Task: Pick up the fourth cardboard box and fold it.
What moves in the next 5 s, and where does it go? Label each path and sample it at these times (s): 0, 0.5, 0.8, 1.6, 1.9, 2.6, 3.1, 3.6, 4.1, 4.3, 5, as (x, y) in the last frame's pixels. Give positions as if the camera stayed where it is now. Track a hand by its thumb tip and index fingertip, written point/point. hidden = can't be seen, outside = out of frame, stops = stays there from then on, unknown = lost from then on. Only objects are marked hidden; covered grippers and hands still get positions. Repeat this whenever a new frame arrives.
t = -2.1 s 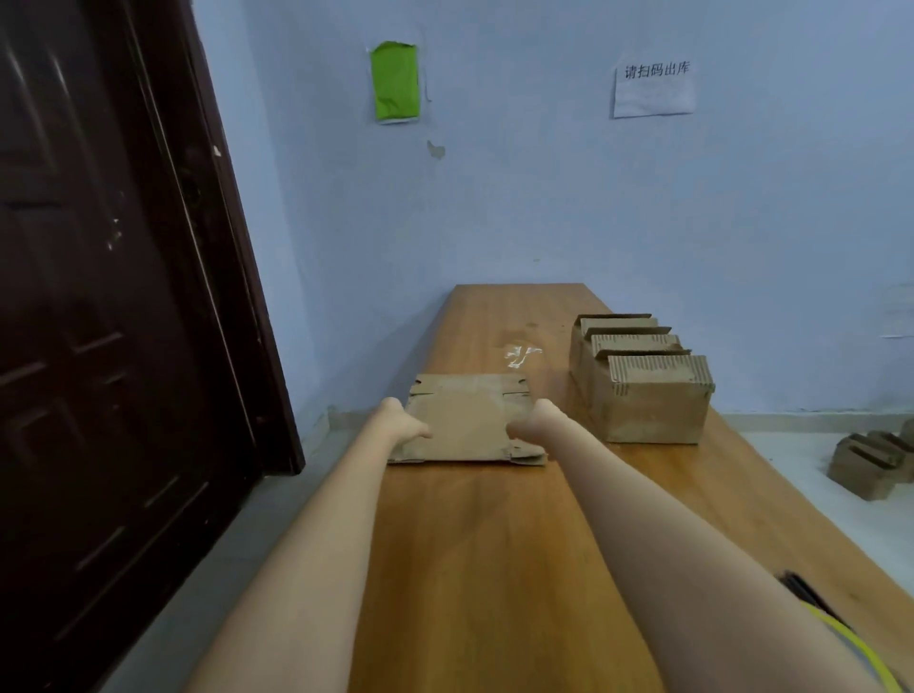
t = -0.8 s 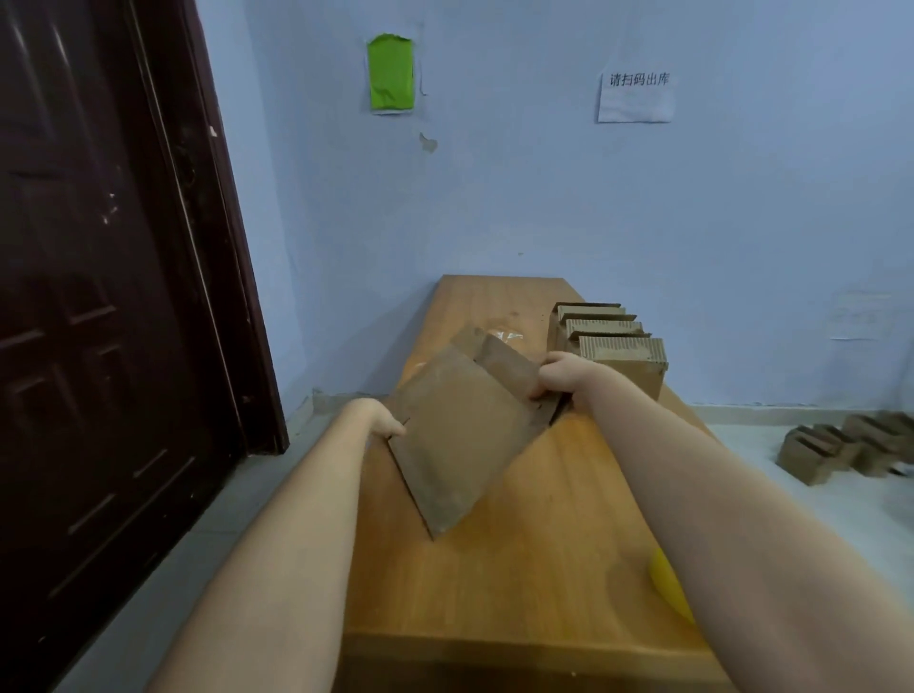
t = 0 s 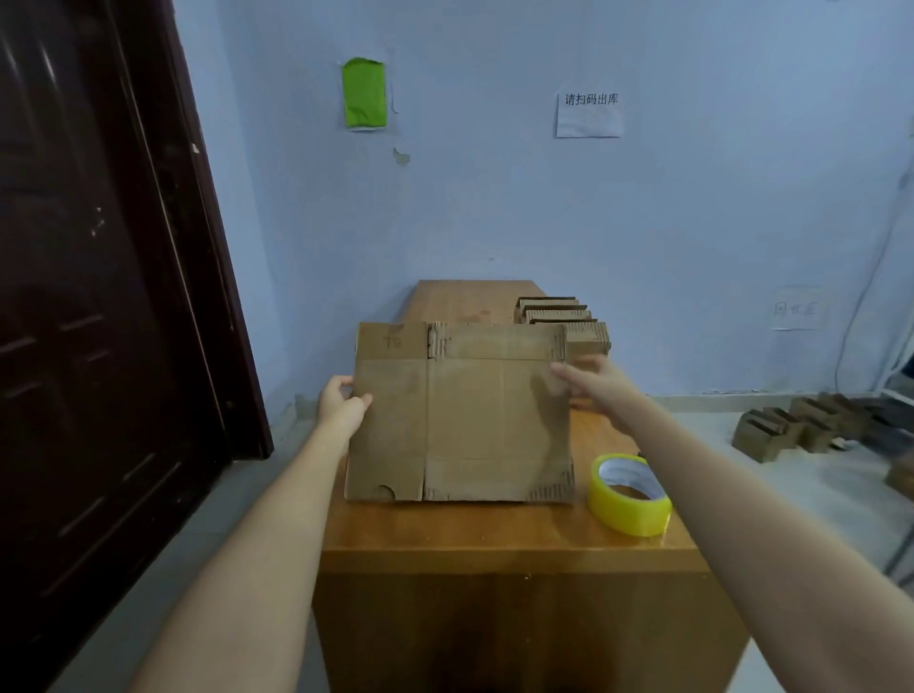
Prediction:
brown cardboard box with red and yellow sticker: (460, 413) (468, 395) (477, 380) (461, 404) (469, 400) (484, 408) (485, 411) (480, 412) (477, 411) (480, 409) (477, 423)
left hand: (366, 397)/(357, 383) (411, 363)/(375, 360) (445, 349)/(398, 335) (432, 386)/(414, 364) (415, 340)/(403, 354) (419, 328)/(430, 356) (435, 405)/(415, 335) (435, 407)/(428, 358) (403, 356)/(399, 331) (405, 359)/(398, 325) (417, 359)/(419, 362)
right hand: (547, 369)/(571, 362) (547, 369)/(565, 352) (541, 355)/(563, 338) (534, 381)/(542, 377) (564, 345)/(544, 368) (553, 320)/(535, 347) (549, 398)/(547, 340) (544, 422)/(532, 352) (541, 360)/(542, 345) (537, 360)/(561, 314) (538, 365)/(534, 362)

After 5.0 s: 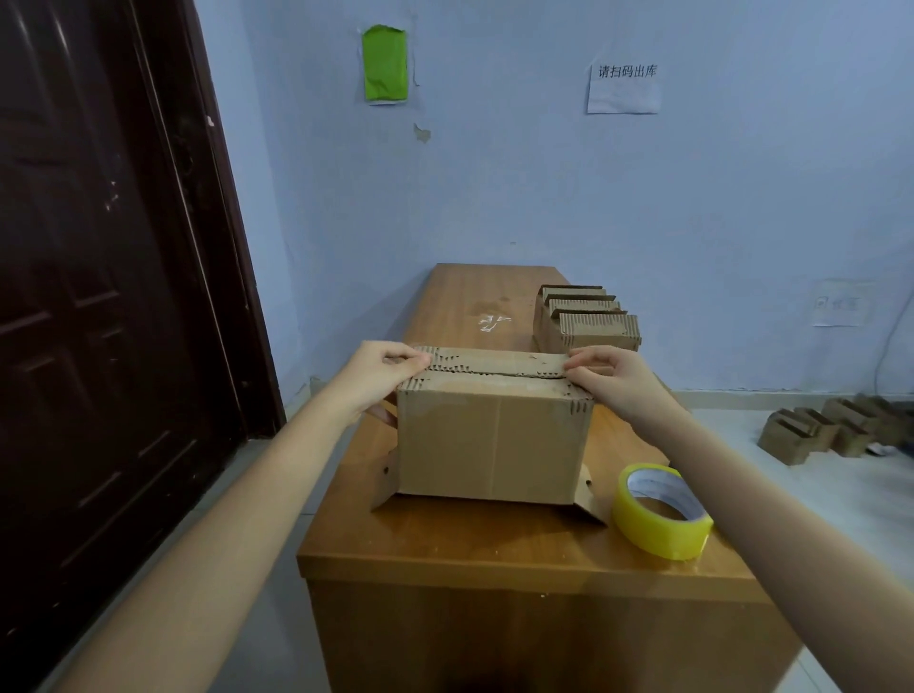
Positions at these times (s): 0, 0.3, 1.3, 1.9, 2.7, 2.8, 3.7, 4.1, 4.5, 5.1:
brown cardboard box with red and yellow sticker: (494, 426) (496, 423) (487, 428) (493, 432) (495, 444) stops
left hand: (431, 354)/(433, 357) (430, 362)/(423, 348) (414, 487)/(423, 435) (414, 520)/(413, 488) (393, 359)/(376, 352) (403, 364)/(386, 346) (468, 424)/(446, 384) (469, 433)/(455, 377) (442, 389)/(455, 381) (432, 397)/(429, 366)
right hand: (565, 365)/(561, 361) (571, 363)/(560, 377) (562, 441)/(573, 437) (558, 485)/(570, 400) (575, 355)/(574, 356) (563, 365)/(572, 349) (523, 395)/(554, 333) (575, 401)/(551, 384) (576, 417)/(548, 411) (559, 406)/(565, 338)

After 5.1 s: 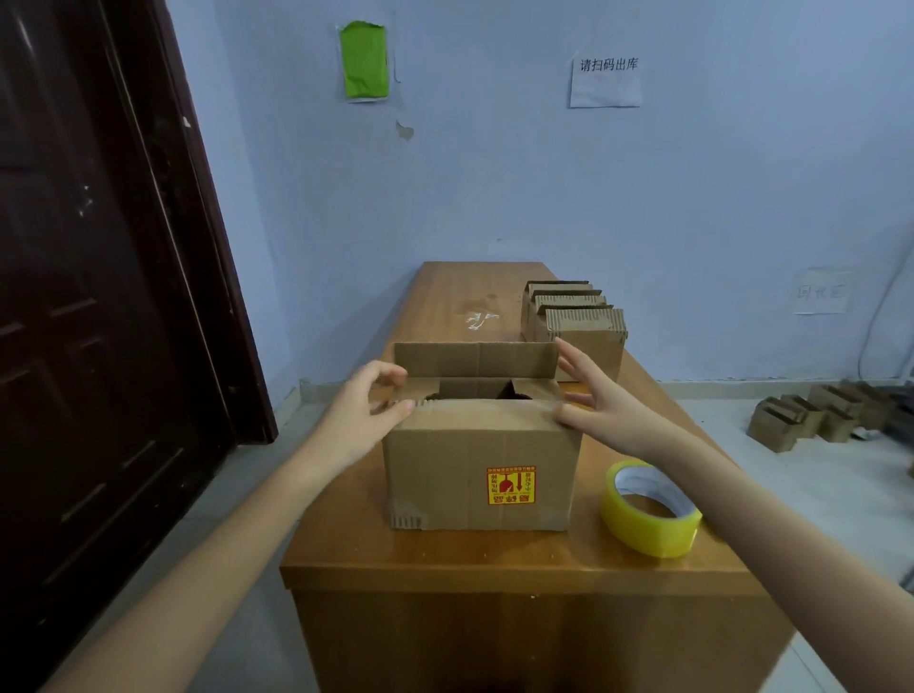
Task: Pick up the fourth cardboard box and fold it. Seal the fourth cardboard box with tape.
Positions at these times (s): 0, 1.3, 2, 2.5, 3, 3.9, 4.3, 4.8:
yellow roll of packing tape: (650, 509) (676, 463) (468, 340) (467, 344) (465, 350) (471, 346) (453, 355) (449, 356)
left hand: (414, 400)/(410, 367) (427, 398)/(444, 377) (429, 401)/(442, 384) (419, 331)/(438, 346) (419, 350)/(424, 349) (389, 358)/(390, 357) (383, 370)/(382, 380) (390, 396)/(393, 395)
right hand: (543, 405)/(548, 335) (686, 499)/(664, 400) (487, 324)/(458, 334) (479, 323)/(452, 336) (478, 334)/(461, 321) (493, 347)/(496, 341) (457, 364)/(474, 355) (458, 349)/(464, 345)

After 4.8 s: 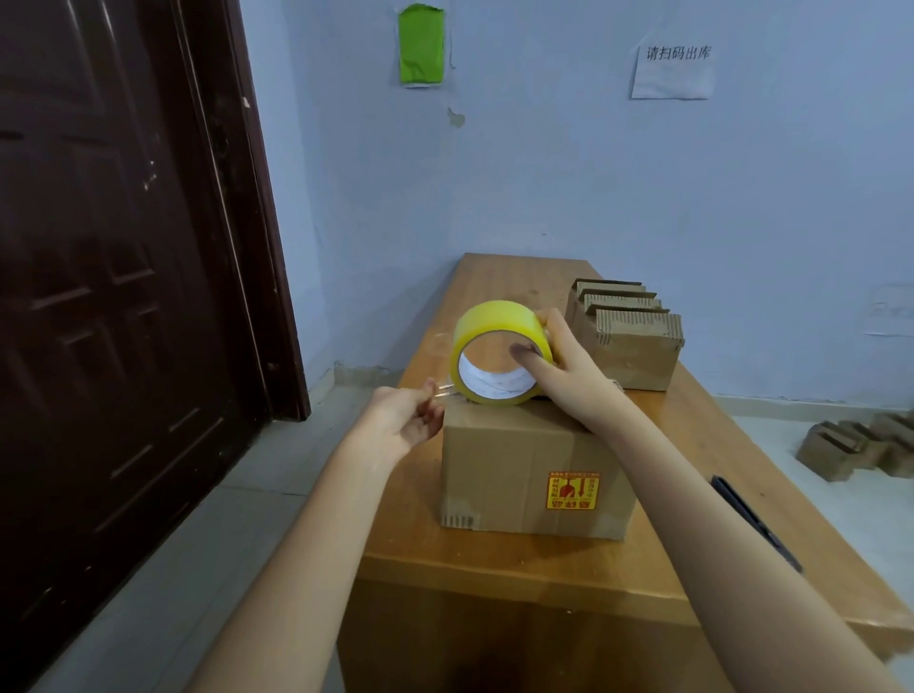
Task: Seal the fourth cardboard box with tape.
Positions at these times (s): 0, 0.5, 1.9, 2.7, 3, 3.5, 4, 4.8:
brown cardboard box with red and yellow sticker: (537, 462) (537, 462) (514, 464) (514, 461) (513, 463) (517, 466) (529, 466) (524, 461)
yellow roll of packing tape: (501, 351) (487, 353) (463, 348) (471, 349) (509, 350) (510, 353) (558, 362) (594, 368)
left hand: (434, 388)/(438, 387) (440, 392)/(435, 399) (476, 416)/(427, 365) (475, 426)/(440, 387) (474, 427)/(445, 381) (505, 414)/(457, 342) (510, 425)/(470, 398) (514, 425)/(477, 361)
right hand: (511, 344)/(518, 341) (494, 378)/(501, 315) (481, 364)/(499, 352) (495, 364)/(499, 351) (529, 351)/(524, 344) (534, 359)/(544, 352) (577, 350)/(568, 334) (617, 366)/(609, 360)

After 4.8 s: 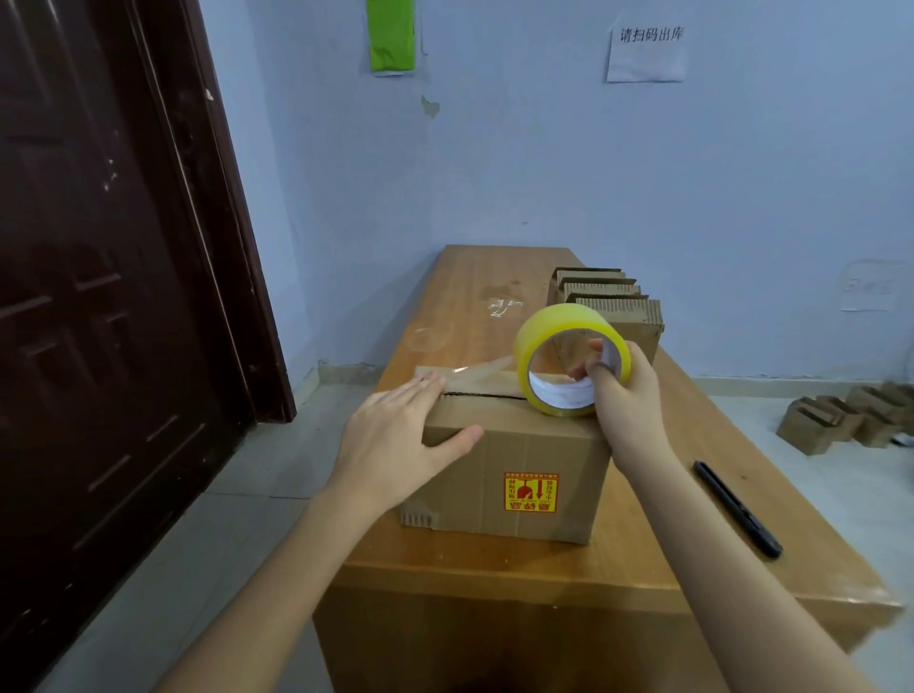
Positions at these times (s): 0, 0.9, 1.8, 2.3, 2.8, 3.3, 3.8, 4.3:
brown cardboard box with red and yellow sticker: (503, 459) (500, 458) (483, 451) (488, 453) (487, 454) (486, 451) (481, 449) (477, 447)
yellow roll of packing tape: (571, 360) (566, 357) (547, 354) (556, 356) (576, 357) (597, 358) (590, 357) (613, 366)
left hand: (490, 423)/(452, 357) (521, 452)/(445, 342) (505, 404)/(468, 353) (512, 419)/(468, 358) (512, 419)/(471, 357) (510, 404)/(456, 345) (564, 418)/(509, 358) (553, 414)/(505, 349)
right hand: (594, 357)/(586, 351) (590, 351)/(583, 343) (571, 352)/(565, 342) (582, 344)/(575, 337) (603, 344)/(595, 336) (587, 375)/(595, 357) (597, 365)/(599, 361) (588, 384)/(584, 381)

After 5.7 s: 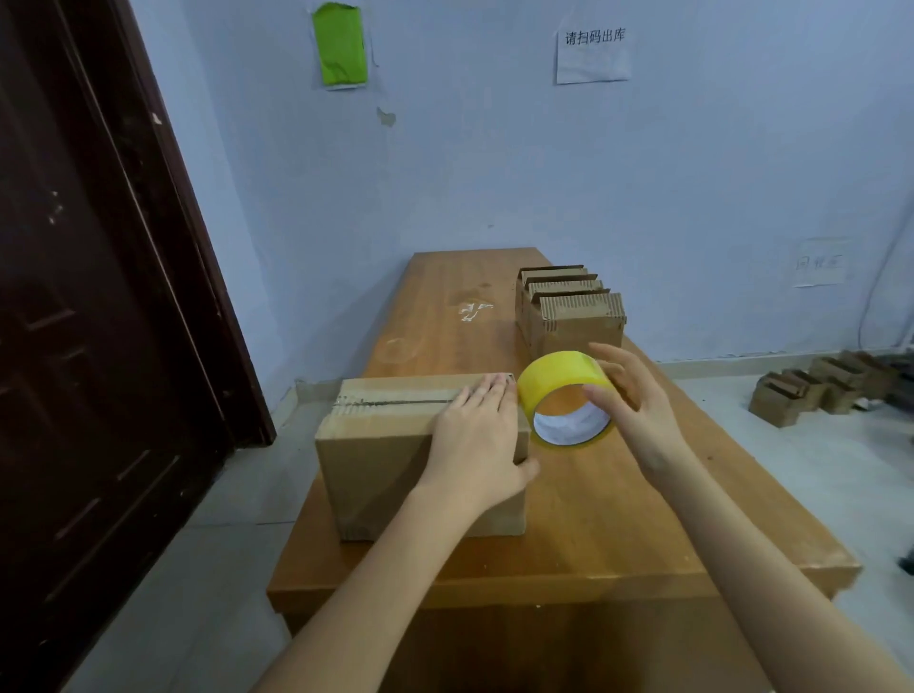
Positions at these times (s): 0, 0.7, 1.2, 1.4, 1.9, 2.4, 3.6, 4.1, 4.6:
yellow roll of packing tape: (567, 399) (571, 423) (582, 466) (586, 469) (589, 476) stops
black utility knife: (707, 489) (707, 489) (707, 489) (707, 489) (707, 489) (707, 489) (629, 403) (562, 421) (555, 423)
left hand: (545, 441)/(517, 357) (547, 437)/(522, 357) (542, 432)/(521, 356) (542, 436)/(519, 357) (532, 470)/(517, 359) (523, 476)/(514, 367) (509, 475)/(511, 379) (516, 481)/(503, 361) (510, 483)/(500, 364)
right hand: (578, 377)/(587, 346) (580, 373)/(569, 394) (577, 420)/(583, 448) (568, 419)/(565, 437) (510, 416)/(517, 381) (495, 434)/(500, 394) (637, 411)/(629, 424) (571, 415)/(568, 433) (566, 415)/(546, 406)

